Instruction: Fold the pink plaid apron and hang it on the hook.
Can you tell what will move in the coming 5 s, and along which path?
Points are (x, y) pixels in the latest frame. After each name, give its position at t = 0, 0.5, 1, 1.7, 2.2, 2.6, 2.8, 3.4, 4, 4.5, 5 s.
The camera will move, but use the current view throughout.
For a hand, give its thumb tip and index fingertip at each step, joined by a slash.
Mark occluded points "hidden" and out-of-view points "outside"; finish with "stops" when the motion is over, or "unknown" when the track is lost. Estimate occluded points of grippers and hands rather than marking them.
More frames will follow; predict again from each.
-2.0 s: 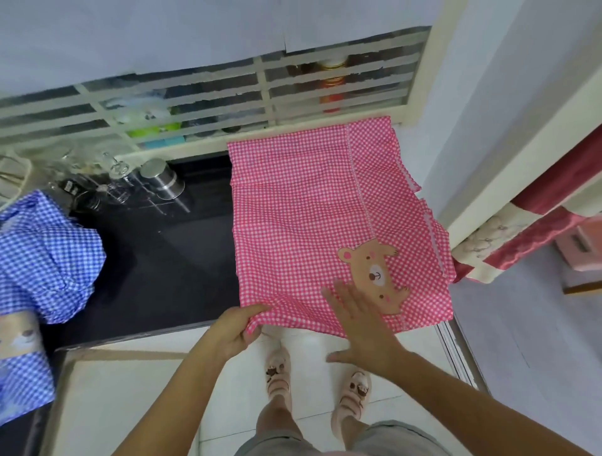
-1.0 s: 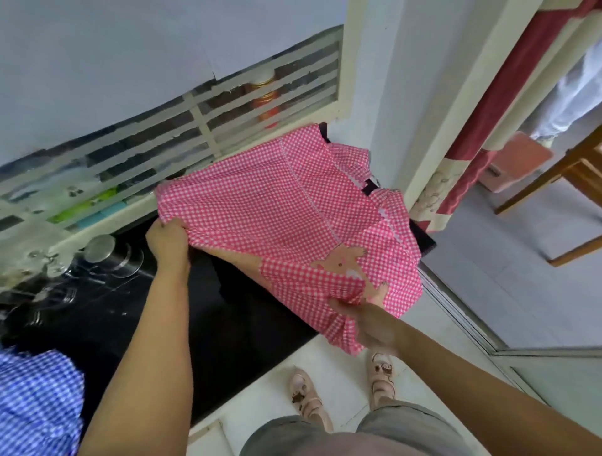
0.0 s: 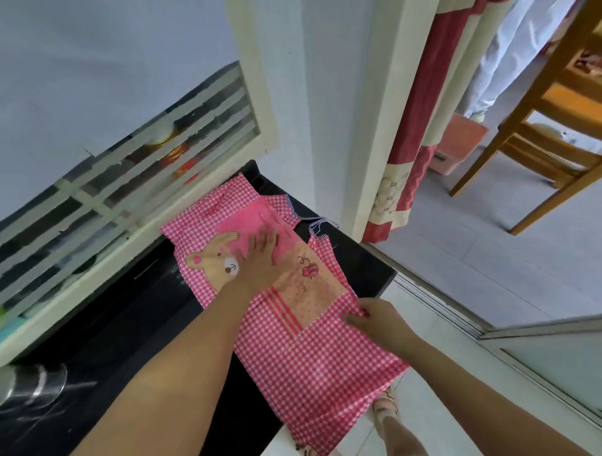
pink plaid apron: (282, 296) (284, 283) (279, 289) (294, 268) (297, 263) (308, 280) (309, 278) (309, 282) (279, 314) (261, 274) (258, 271)
left hand: (295, 259)/(272, 226) (279, 270)/(249, 242) (309, 363)/(306, 321) (353, 357)/(354, 320) (363, 326)/(371, 305) (372, 355)/(378, 323) (354, 356)/(368, 335) (353, 367)/(352, 333) (265, 359)/(280, 350) (227, 279)/(238, 270) (206, 271)/(213, 274)
right hand: (340, 313)/(344, 322) (353, 309)/(374, 300) (397, 361)/(398, 365) (386, 354)/(397, 363) (382, 340)/(375, 343) (447, 366)/(440, 357) (432, 339)/(412, 353) (384, 359)/(389, 371) (404, 287)/(378, 274) (308, 260)/(295, 248) (302, 233)/(311, 242)

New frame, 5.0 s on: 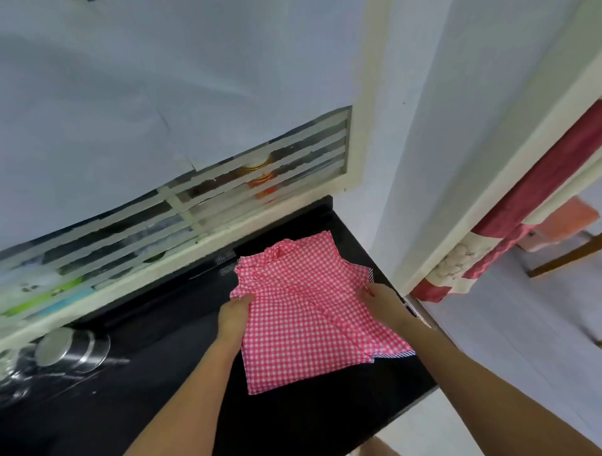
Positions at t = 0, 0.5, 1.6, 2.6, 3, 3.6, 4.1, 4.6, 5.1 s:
pink plaid apron: (306, 315) (305, 300) (304, 325) (290, 324) (287, 315) (293, 312) (295, 321) (331, 300) (339, 312)
left hand: (255, 297)/(261, 303) (309, 362)/(298, 318) (279, 382)/(288, 347) (268, 324)/(272, 324) (230, 287)/(216, 280) (284, 317)/(273, 285) (290, 319)/(272, 308) (310, 298)/(316, 312) (295, 355)/(318, 310)
right hand: (361, 288)/(370, 304) (341, 382)/(309, 345) (353, 403)/(330, 334) (313, 306)/(316, 302) (307, 281)/(317, 285) (386, 285)/(388, 293) (416, 257)/(415, 260) (356, 339)/(331, 308) (366, 357)/(349, 325)

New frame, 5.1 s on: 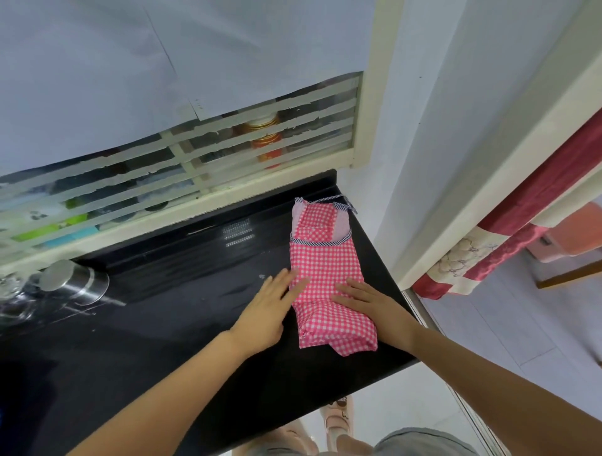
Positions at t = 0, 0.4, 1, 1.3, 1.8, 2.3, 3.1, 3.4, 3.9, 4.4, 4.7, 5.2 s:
pink plaid apron: (325, 279) (324, 274) (321, 259) (320, 255) (319, 254) (316, 263) (307, 267) (316, 259) (319, 276) (300, 247) (282, 238) (274, 259)
left hand: (277, 315)/(305, 274) (328, 336)/(319, 287) (320, 289)/(321, 284) (310, 269)/(308, 288) (309, 268)/(292, 279) (330, 293)/(327, 272) (307, 320)/(310, 278) (306, 260)/(307, 256) (325, 280)/(324, 270) (301, 253)/(290, 248) (289, 244)/(279, 238) (288, 265)/(286, 257)
right hand: (346, 327)/(332, 291) (344, 316)/(336, 282) (337, 276)/(337, 267) (332, 258)/(339, 259) (342, 302)/(326, 264) (335, 286)/(321, 270) (322, 250)/(339, 252) (325, 237)/(336, 242) (341, 242)/(339, 238) (302, 262)/(324, 213) (294, 256)/(314, 220) (290, 260)/(289, 259)

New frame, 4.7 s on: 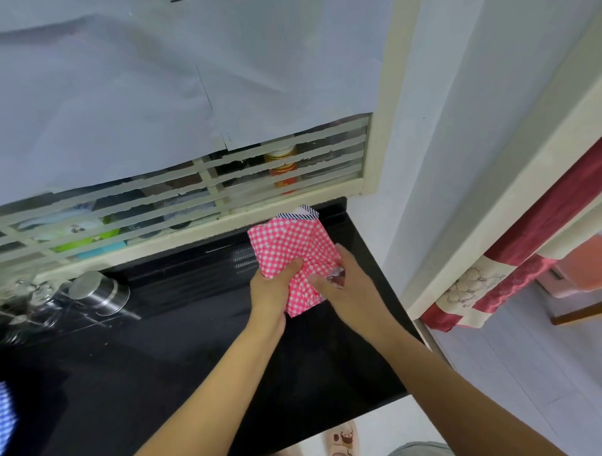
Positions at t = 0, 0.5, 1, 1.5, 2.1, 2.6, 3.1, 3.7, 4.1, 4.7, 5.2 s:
pink plaid apron: (296, 256) (288, 275) (293, 274) (285, 261) (258, 271) (313, 316) (295, 288) (283, 277) (266, 247) (277, 232) (301, 294)
left hand: (302, 261)/(293, 256) (301, 281)/(299, 275) (301, 274)/(297, 270) (301, 273)/(293, 263) (270, 275)/(270, 279) (313, 331)/(315, 300) (299, 287)/(288, 277) (297, 282)/(278, 266) (279, 254)/(254, 241) (283, 239)/(262, 229) (320, 279)/(317, 265)
right hand: (308, 271)/(327, 240) (303, 276)/(302, 275) (301, 276)/(323, 234) (323, 268)/(330, 280) (355, 234)/(343, 243) (293, 256)/(288, 269) (319, 236)/(338, 251) (304, 252)/(305, 267) (325, 244)/(339, 248) (304, 249)/(301, 236) (288, 261)/(302, 268)

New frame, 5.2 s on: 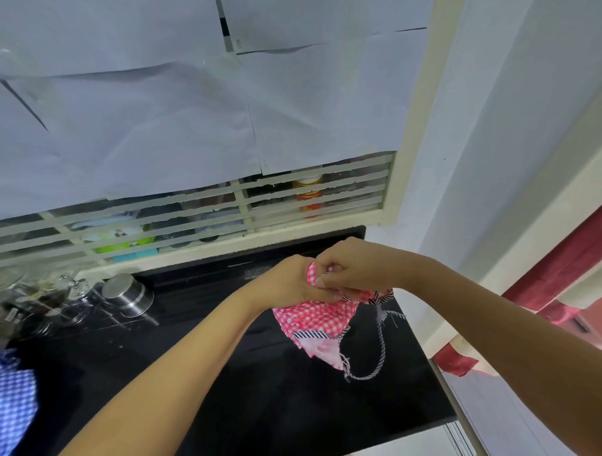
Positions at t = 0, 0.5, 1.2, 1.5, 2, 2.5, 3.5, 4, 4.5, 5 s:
pink plaid apron: (322, 312) (324, 307) (327, 328) (296, 269) (286, 257) (304, 269) (340, 338) (332, 317) (326, 303) (315, 270)
left hand: (340, 299)/(338, 286) (325, 306)/(330, 291) (333, 323)/(339, 310) (297, 260)/(291, 247) (282, 239)/(280, 243) (312, 263)/(292, 255) (336, 319)/(320, 319) (338, 302)/(332, 285) (324, 275)/(319, 276) (311, 242)/(298, 252)
right hand: (313, 279)/(325, 287) (355, 246)/(376, 271) (350, 292)/(355, 298) (353, 304)/(341, 321) (365, 253)/(340, 251) (311, 275)/(310, 288) (347, 310)/(343, 317) (361, 282)/(344, 289) (352, 280)/(356, 297) (327, 274)/(316, 262)

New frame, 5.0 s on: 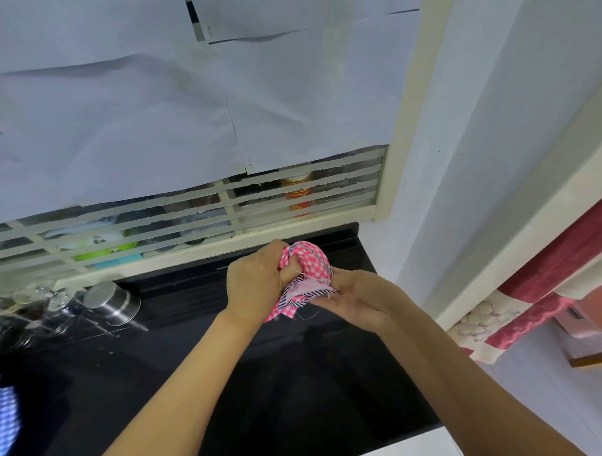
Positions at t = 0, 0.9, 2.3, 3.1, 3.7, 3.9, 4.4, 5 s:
pink plaid apron: (304, 277) (312, 299) (316, 338) (320, 306) (332, 291) (316, 256) (220, 110) (75, 77)
left hand: (298, 249)/(286, 258) (317, 283)/(312, 281) (319, 303)/(334, 298) (310, 312)/(296, 273) (320, 293)/(322, 278) (314, 269)/(320, 231) (211, 76)/(208, 73) (66, 54)/(69, 33)
right hand: (316, 282)/(304, 269) (339, 269)/(329, 279) (334, 272)/(323, 263) (343, 246)/(341, 260) (312, 215)/(306, 215) (303, 174)/(298, 165) outside outside

